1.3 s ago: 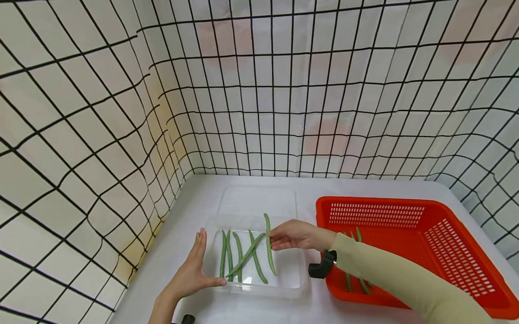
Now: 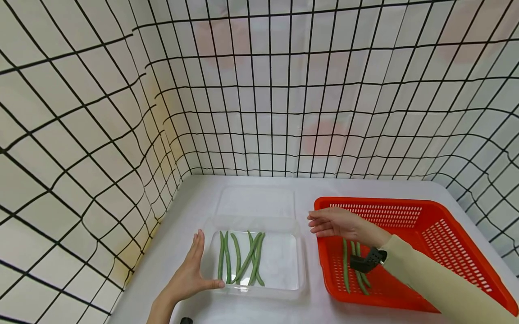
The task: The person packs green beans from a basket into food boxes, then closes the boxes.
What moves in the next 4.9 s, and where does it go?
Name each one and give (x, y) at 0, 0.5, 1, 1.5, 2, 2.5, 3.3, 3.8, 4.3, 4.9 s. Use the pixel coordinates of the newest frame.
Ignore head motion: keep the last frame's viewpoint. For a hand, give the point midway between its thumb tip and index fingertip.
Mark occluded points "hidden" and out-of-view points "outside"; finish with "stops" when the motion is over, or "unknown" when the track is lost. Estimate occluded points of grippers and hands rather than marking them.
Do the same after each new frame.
green bean: (358, 254) (358, 254) (360, 258) (362, 253) (357, 237) (323, 227) (265, 243) (262, 254) stops
right hand: (311, 218) (349, 233) (361, 244) (361, 239) (355, 221) (323, 211) (266, 229) (269, 238) (287, 221) (340, 227)

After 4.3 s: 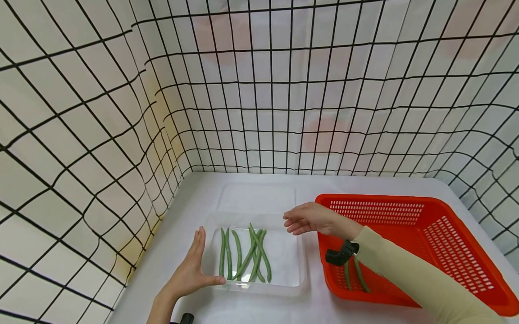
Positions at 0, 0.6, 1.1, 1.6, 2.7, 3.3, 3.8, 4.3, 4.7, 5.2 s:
green bean: (358, 268) (358, 268) (358, 268) (357, 263) (342, 236) (285, 232) (270, 245) (270, 248) stops
right hand: (288, 218) (341, 224) (358, 241) (358, 247) (340, 218) (285, 214) (273, 228) (281, 223) (324, 211) (362, 233)

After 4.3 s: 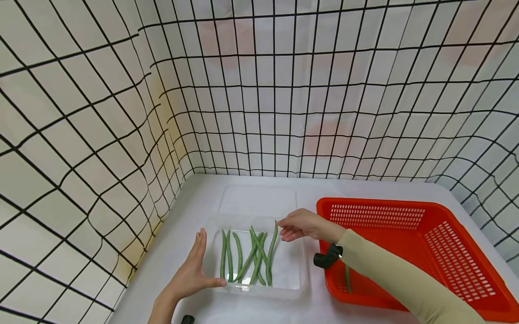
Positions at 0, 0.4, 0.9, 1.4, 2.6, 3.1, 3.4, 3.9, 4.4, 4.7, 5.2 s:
green bean: (347, 274) (347, 274) (347, 274) (348, 262) (345, 237) (287, 234) (272, 244) (275, 262) stops
right hand: (282, 225) (325, 214) (363, 236) (356, 244) (344, 218) (290, 215) (275, 226) (280, 230) (286, 202) (294, 189) (287, 200)

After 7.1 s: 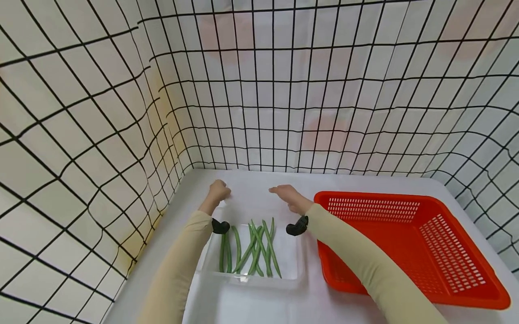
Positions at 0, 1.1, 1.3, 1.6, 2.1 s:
clear plastic box lid: (253, 197) (249, 215) (249, 228) (248, 236) (249, 241)
right hand: (280, 187) (292, 214) (291, 231) (291, 247) (290, 255)

